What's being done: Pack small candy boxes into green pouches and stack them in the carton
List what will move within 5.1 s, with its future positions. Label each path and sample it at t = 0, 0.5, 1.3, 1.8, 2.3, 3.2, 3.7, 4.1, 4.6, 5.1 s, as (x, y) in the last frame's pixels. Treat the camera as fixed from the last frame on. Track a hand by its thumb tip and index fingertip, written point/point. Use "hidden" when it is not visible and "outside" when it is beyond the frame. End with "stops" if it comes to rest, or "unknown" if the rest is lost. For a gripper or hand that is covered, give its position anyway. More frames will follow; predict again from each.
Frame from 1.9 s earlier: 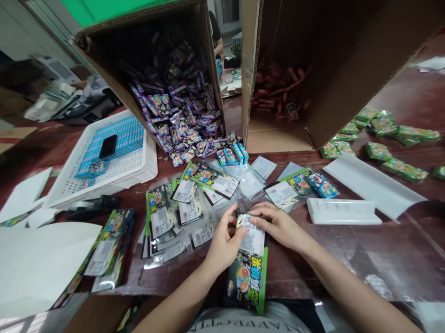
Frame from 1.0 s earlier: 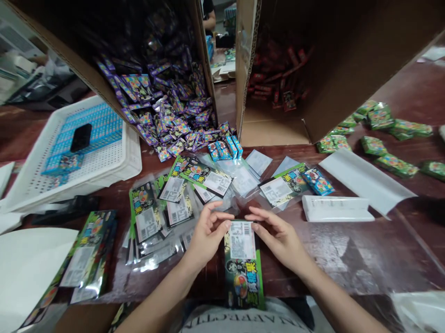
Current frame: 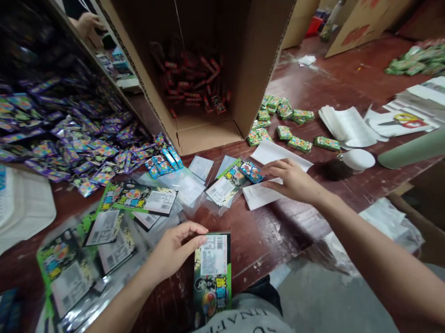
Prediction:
green and black candy pouch: (212, 276) (221, 256) stops
white sticker label sheet: (264, 193) (246, 196) (241, 187) (238, 185) (231, 181) (239, 186) (247, 180) (251, 195) (246, 197) (220, 208)
left hand: (206, 238)/(207, 237) (240, 190)/(239, 191) (233, 170)/(235, 174) (234, 185)/(230, 160) (221, 211)/(207, 172) (225, 209)/(221, 179) (244, 173)/(244, 174) (246, 201)/(243, 193) (242, 202)/(241, 195) (218, 228)/(216, 215)
right hand: (260, 187)/(255, 178) (247, 191)/(245, 189) (236, 175)/(228, 164) (239, 169)/(236, 150) (243, 194)/(239, 167) (248, 207)/(266, 165) (276, 162)/(299, 118) (236, 177)/(214, 154) (232, 175)/(216, 148) (241, 216)/(245, 176)

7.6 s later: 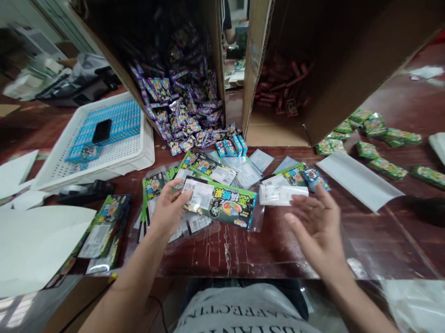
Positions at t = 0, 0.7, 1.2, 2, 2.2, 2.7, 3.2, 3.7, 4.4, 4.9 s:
green and black candy pouch: (219, 202) (250, 247) (247, 254) (249, 253) (249, 254) (220, 253) (102, 230) (95, 219) stops
green and black candy pouch: (154, 191) (154, 191) (154, 191) (154, 191) (154, 191) (154, 191) (154, 191) (185, 227) (241, 253) (233, 227)
left hand: (195, 190)/(185, 181) (244, 240)/(236, 207) (239, 221)/(239, 213) (245, 226)/(245, 224) (244, 226)/(245, 225) (218, 235)/(211, 210) (113, 218)/(89, 203) (174, 218)/(177, 203) (252, 266)/(254, 236) (225, 213)/(217, 200)
right hand: (284, 216)/(315, 185) (265, 220)/(290, 191) (261, 225)/(276, 191) (266, 224)/(261, 217) (254, 226)/(254, 226) (224, 214)/(223, 208) (169, 232)/(163, 224) (191, 279)/(180, 243) (263, 245)/(261, 252) (239, 214)/(236, 214)

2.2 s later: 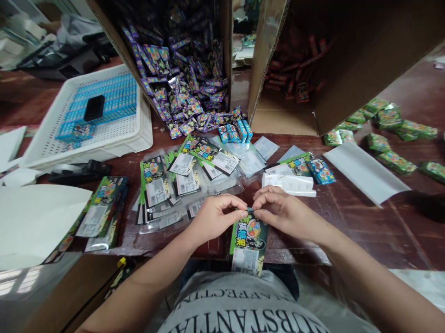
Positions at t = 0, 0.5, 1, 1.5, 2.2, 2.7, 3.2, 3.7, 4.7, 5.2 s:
green and black candy pouch: (249, 240) (218, 239) (94, 212) (89, 201) stops
green and black candy pouch: (154, 182) (154, 182) (154, 182) (184, 212) (240, 238) (233, 213) (227, 211) stops
small blue candy box: hidden hidden hidden hidden (221, 132) (221, 132) (221, 134) (278, 177) (291, 218) (247, 217)
small purple candy box: hidden hidden hidden hidden hidden hidden (190, 127) (225, 160) (276, 219) (275, 222)
left hand: (245, 213)/(245, 212) (218, 221)/(211, 196) (107, 200)/(80, 184) (172, 202)/(175, 187) (252, 252)/(255, 223) (225, 200)/(217, 186) (202, 126)/(192, 122) (209, 157)/(227, 152) (280, 236)/(290, 200) unknown
right hand: (256, 213)/(256, 213) (225, 200)/(224, 194) (166, 216)/(160, 208) (189, 263)/(178, 227) (266, 232)/(263, 238) (239, 201)/(236, 202) (228, 134)/(222, 124) (271, 174)/(268, 169) (296, 238)/(297, 200) (252, 240)/(250, 204)

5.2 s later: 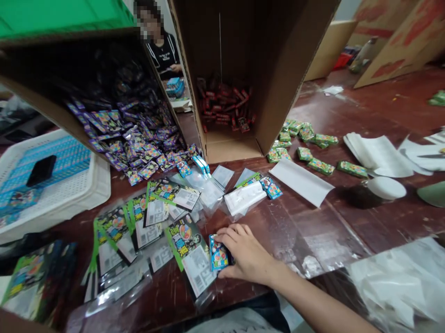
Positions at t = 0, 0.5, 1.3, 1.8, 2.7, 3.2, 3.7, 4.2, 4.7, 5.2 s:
green and black candy pouch: (193, 254) (193, 254) (193, 254) (193, 254) (193, 254) (193, 254) (199, 250) (195, 268) (193, 270) (201, 267)
small blue candy box: (218, 253) (225, 253) (225, 253) (225, 253) (225, 253) (225, 253) (225, 253) (230, 257) (236, 262) (239, 244)
small purple candy box: (241, 253) (240, 257) hidden hidden hidden (245, 250) (245, 250) (247, 255) (250, 261) (253, 248)
small red candy box: hidden hidden hidden hidden (271, 243) (261, 246) stops
small green candy box: hidden hidden hidden (296, 128) (309, 239) (294, 236) (283, 245) (271, 243) stops
right hand: (220, 282)/(214, 240) (245, 268)/(230, 233) (278, 162)/(283, 143) (282, 139)/(287, 127) (304, 259)/(296, 214) (288, 239)/(303, 232) (281, 263)/(271, 223) (236, 282)/(218, 253) (245, 282)/(226, 246) (245, 259)/(232, 225)

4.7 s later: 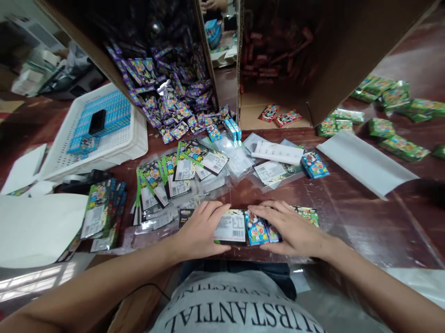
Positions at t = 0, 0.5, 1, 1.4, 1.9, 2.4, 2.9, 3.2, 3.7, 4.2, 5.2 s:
green and black candy pouch: (214, 225) (223, 224) (223, 224) (226, 227) (227, 227) (226, 225) (224, 225) (223, 226) (232, 224) (235, 223) (237, 225)
small blue candy box: (256, 228) (263, 213) (254, 226) hidden hidden hidden hidden hidden hidden hidden hidden
small purple candy box: (273, 231) (280, 220) (267, 230) (263, 229) (267, 222) (269, 216) (269, 209) (263, 216) (263, 225) hidden hidden
small red candy box: (289, 221) (289, 221) (289, 221) (289, 221) (289, 221) (289, 221) (286, 224) (288, 222) (291, 218) (269, 227) (270, 220)
small green candy box: (308, 217) (308, 217) (308, 217) (308, 217) (308, 217) (308, 217) (308, 217) (308, 217) (311, 233) (290, 232) (284, 228)
left hand: (230, 247)/(232, 207) (235, 246)/(236, 207) (238, 249)/(241, 209) (241, 248)/(245, 210) (241, 245)/(241, 208) (240, 244)/(240, 207) (239, 239)/(235, 206) (238, 242)/(237, 205) (245, 243)/(246, 206) (246, 244)/(249, 205) (248, 247)/(249, 207)
right hand: (264, 247)/(249, 212) (267, 228)/(260, 193) (270, 258)/(266, 204) (269, 245)/(259, 208) (270, 239)/(268, 209) (266, 244)/(265, 214) (267, 234)/(270, 207) (264, 231)/(265, 204) (287, 242)/(297, 200) (273, 242)/(261, 212) (267, 257)/(255, 233)

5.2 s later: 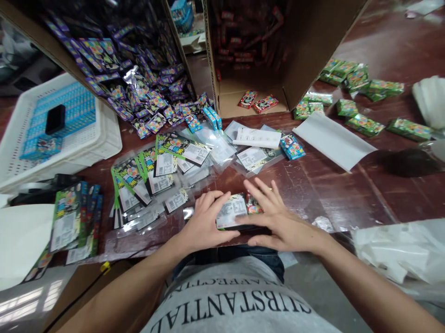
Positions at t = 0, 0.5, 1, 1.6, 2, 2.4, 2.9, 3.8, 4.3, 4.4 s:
green and black candy pouch: (220, 212) (209, 217) (213, 218) (209, 213) (211, 210) (214, 209) (216, 209) (225, 220) (224, 216) (224, 215)
small red candy box: (253, 203) (249, 200) (255, 189) (252, 215) (243, 207) (242, 205) hidden hidden hidden hidden
small green candy box: (266, 208) (264, 207) (273, 195) (269, 214) (256, 207) (252, 204) (250, 210) hidden hidden hidden
left hand: (234, 232)/(233, 194) (224, 235)/(225, 199) (228, 236)/(226, 199) (225, 234)/(225, 196) (229, 228)/(225, 193) (230, 229)/(229, 194) (232, 228)/(232, 194) (222, 199)/(215, 187) (219, 182)/(219, 188) (221, 182)/(220, 185)
right hand: (251, 238)/(239, 217) (254, 212)/(250, 199) (245, 235)/(250, 232) (262, 231)/(245, 203) (252, 231)/(240, 191) (259, 222)/(246, 193) (254, 228)/(239, 196) (243, 194)/(245, 178) (236, 187)/(234, 188) (235, 182)/(236, 185)

